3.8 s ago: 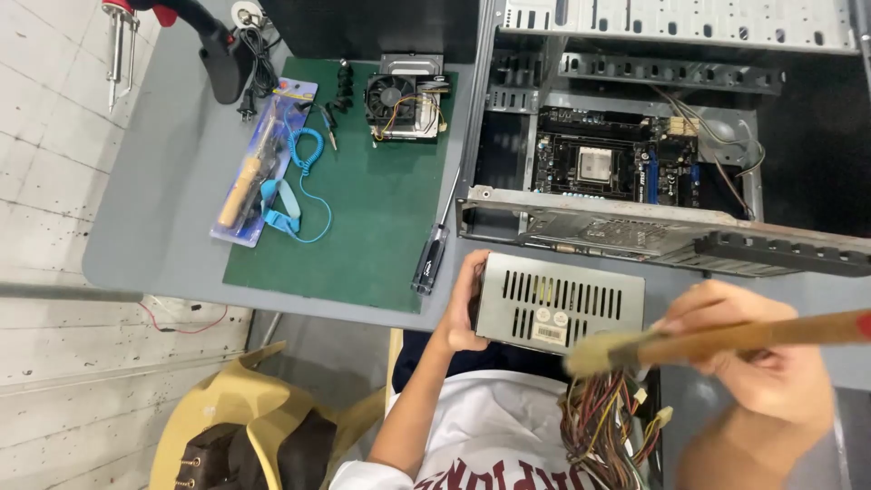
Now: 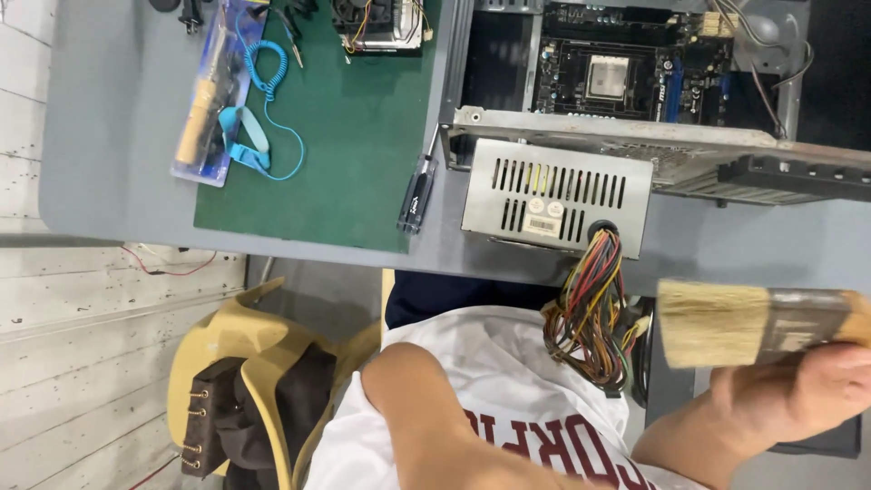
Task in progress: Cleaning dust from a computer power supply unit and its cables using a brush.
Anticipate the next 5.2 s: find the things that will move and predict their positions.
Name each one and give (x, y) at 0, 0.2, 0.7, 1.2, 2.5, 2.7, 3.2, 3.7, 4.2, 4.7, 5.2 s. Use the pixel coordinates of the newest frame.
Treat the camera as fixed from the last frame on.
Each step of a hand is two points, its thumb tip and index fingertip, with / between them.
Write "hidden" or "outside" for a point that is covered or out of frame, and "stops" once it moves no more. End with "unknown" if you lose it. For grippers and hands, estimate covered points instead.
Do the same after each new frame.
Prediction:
wooden-handled paintbrush: (810, 324) (839, 340) (763, 399) (866, 399) (667, 352) (706, 357) (669, 359) (677, 433) (697, 383) (782, 286) (789, 362)
multicolored power supply cable bundle: (593, 316) (593, 316) (583, 290) (588, 315) (556, 281) (554, 290) (547, 268) (557, 296) (568, 337) (555, 308) (548, 311)
right hand: (859, 352)/(849, 315) outside (793, 403)/(767, 368) (841, 402)/outside (650, 380)/(641, 328) (682, 350)/(699, 321) (648, 373)/(627, 336) (722, 453)/(655, 400) (692, 392)/(683, 354) (766, 299)/(784, 278) (784, 384)/(790, 348)

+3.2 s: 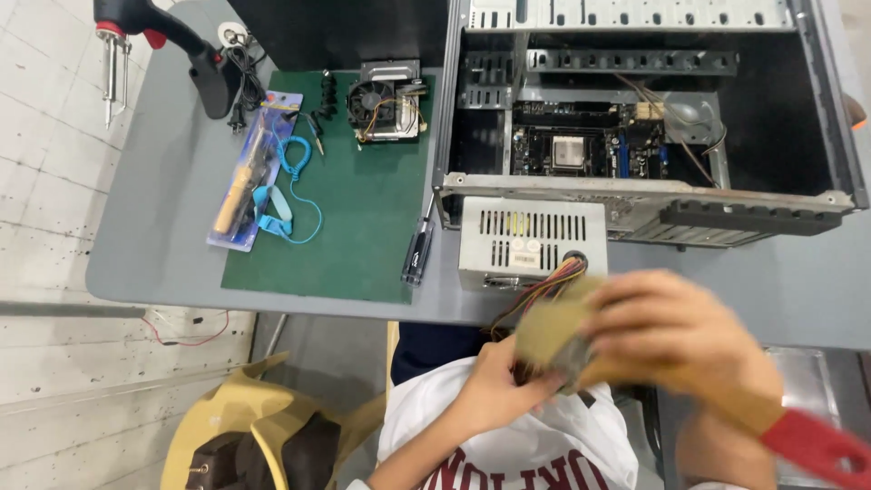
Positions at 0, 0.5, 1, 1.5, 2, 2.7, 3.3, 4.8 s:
wooden-handled paintbrush: (640, 367) (653, 430) (664, 386) (724, 305) (745, 370) (780, 351) (587, 417) (702, 322)
multicolored power supply cable bundle: (538, 310) (548, 333) (558, 365) (547, 345) (542, 349) stops
left hand: (557, 384)/(547, 372) (507, 352)/(480, 315) (518, 354)/(514, 371) (517, 373)/(518, 352) (472, 379)/(493, 369) (441, 347)/(452, 348) (471, 338)/(483, 322) (486, 385)/(502, 365)
right hand: (624, 381)/(604, 352) (688, 438)/(634, 406) (662, 394)/(650, 362) (715, 317)/(724, 298) (744, 389)/(745, 359) (775, 374)/(779, 349) (562, 437)/(544, 432) (689, 324)/(696, 302)

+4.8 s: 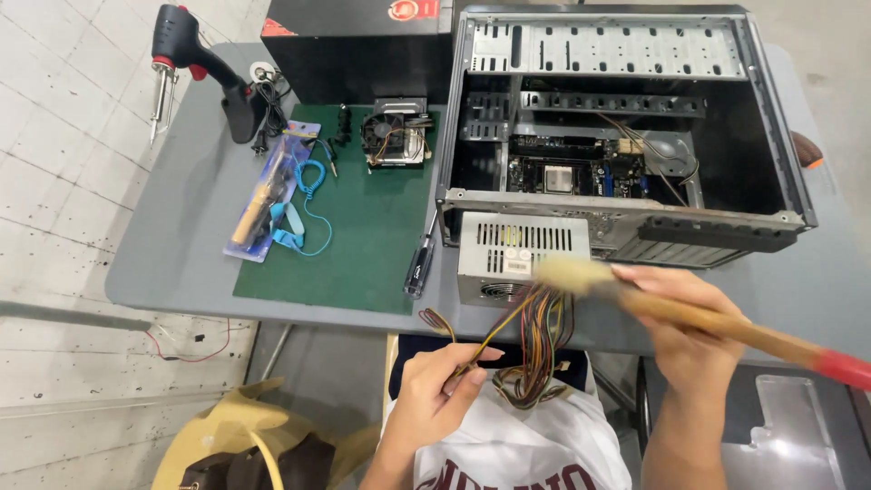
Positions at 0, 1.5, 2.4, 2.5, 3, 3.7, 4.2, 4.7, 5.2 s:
wooden-handled paintbrush: (667, 310) (635, 329) (780, 410) (685, 468) (742, 362) (703, 389) (649, 339) (645, 351) (763, 403)
multicolored power supply cable bundle: (533, 343) (562, 300) (553, 313) (567, 307) (559, 311) (540, 288) (540, 303) (536, 320) (541, 329)
left hand: (479, 370)/(494, 355) (531, 354)/(537, 346) (546, 348)/(547, 339) (551, 359)/(558, 336) (556, 366)/(561, 351) (515, 224)/(546, 212) (535, 258)/(543, 239) (537, 286)/(551, 250) (487, 329)/(544, 286)
right hand: (656, 312)/(661, 293) (618, 353)/(601, 332) (793, 450)/(802, 398) (694, 475)/(723, 427) (806, 421)/(743, 373) (663, 389)/(696, 380) (635, 337)/(681, 364) (611, 342)/(645, 352) (748, 397)/(786, 424)

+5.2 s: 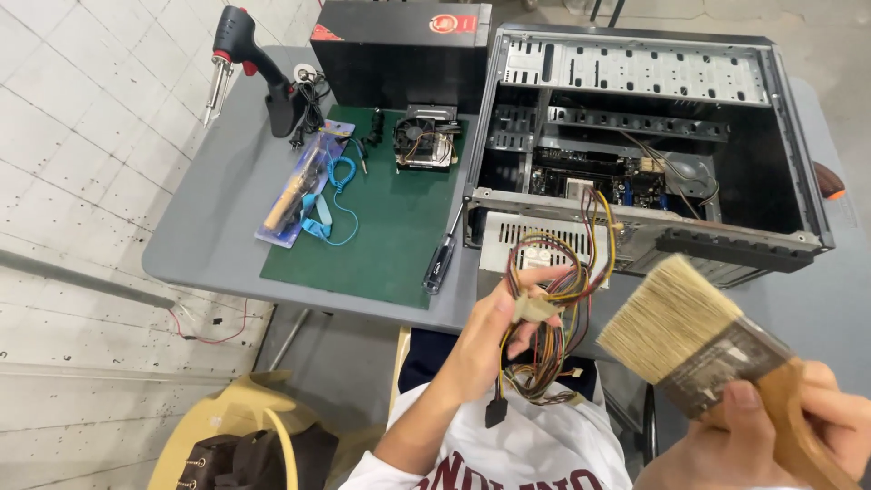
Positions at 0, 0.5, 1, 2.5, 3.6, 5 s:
wooden-handled paintbrush: (762, 388) (777, 430) (650, 384) (761, 364) (643, 367) (600, 321)
multicolored power supply cable bundle: (555, 306) (569, 308) (568, 315) (541, 329) (536, 344) (524, 310)
left hand: (506, 298)/(559, 270) (562, 338)/(547, 334) (542, 345)/(547, 334) (528, 405)/(503, 383) (495, 397)/(503, 384) (502, 277)/(519, 302)
right hand: (748, 382)/(783, 409) (780, 444)/(757, 439) (637, 391)/(680, 400) (748, 353)/(788, 377) (628, 365)/(619, 337) (587, 310)/(608, 298)

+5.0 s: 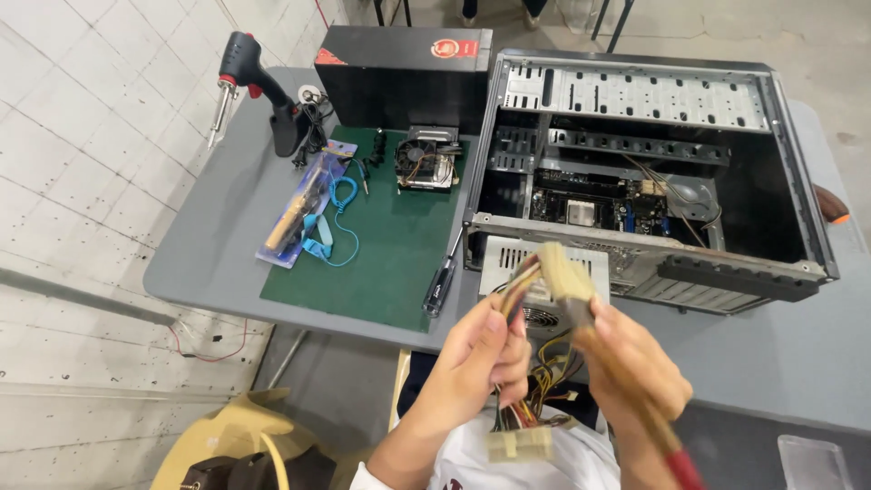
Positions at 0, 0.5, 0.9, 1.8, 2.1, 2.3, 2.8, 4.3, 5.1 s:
wooden-handled paintbrush: (602, 357) (624, 351) (665, 354) (696, 395) (668, 388) (631, 452) (620, 420) (691, 369) (742, 400)
multicolored power supply cable bundle: (524, 347) (514, 341) (521, 346) (536, 350) (532, 351) (532, 335) (531, 330) (540, 353) (529, 345)
left hand: (502, 314)/(519, 338) (471, 291)/(489, 314) (489, 321)/(500, 345) (510, 392)/(482, 400) (507, 383)/(487, 393) (502, 382)/(491, 388) (483, 381)/(482, 386) (500, 398)/(460, 398) (482, 364)/(515, 346)
right hand: (588, 344)/(610, 333) (601, 336)/(613, 320) (633, 329)/(645, 313) (695, 428)/(702, 402) (649, 427)/(665, 404) (685, 474)/(659, 459) (633, 446)/(625, 420) (676, 384)/(690, 358) (764, 413)/(783, 391)

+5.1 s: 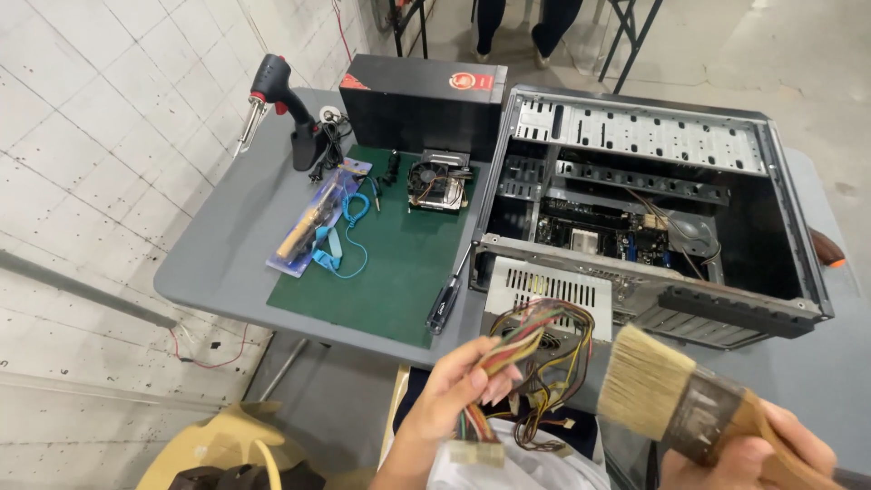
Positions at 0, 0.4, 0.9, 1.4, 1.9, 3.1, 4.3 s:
wooden-handled paintbrush: (735, 425) (572, 459) (603, 435) (643, 435) (661, 438) (677, 375) (687, 366)
left hand: (485, 376)/(517, 361) (464, 353)/(505, 348) (471, 349)/(501, 340) (488, 357)/(529, 336) (507, 393)/(530, 340) (501, 370)/(494, 375) (512, 368)/(531, 379)
right hand: (755, 437)/(775, 419) (542, 456)/(545, 428) (593, 432)/(597, 408) (641, 438)/(652, 427) (678, 436)/(619, 421) (664, 385)/(667, 357) (662, 369)/(702, 341)

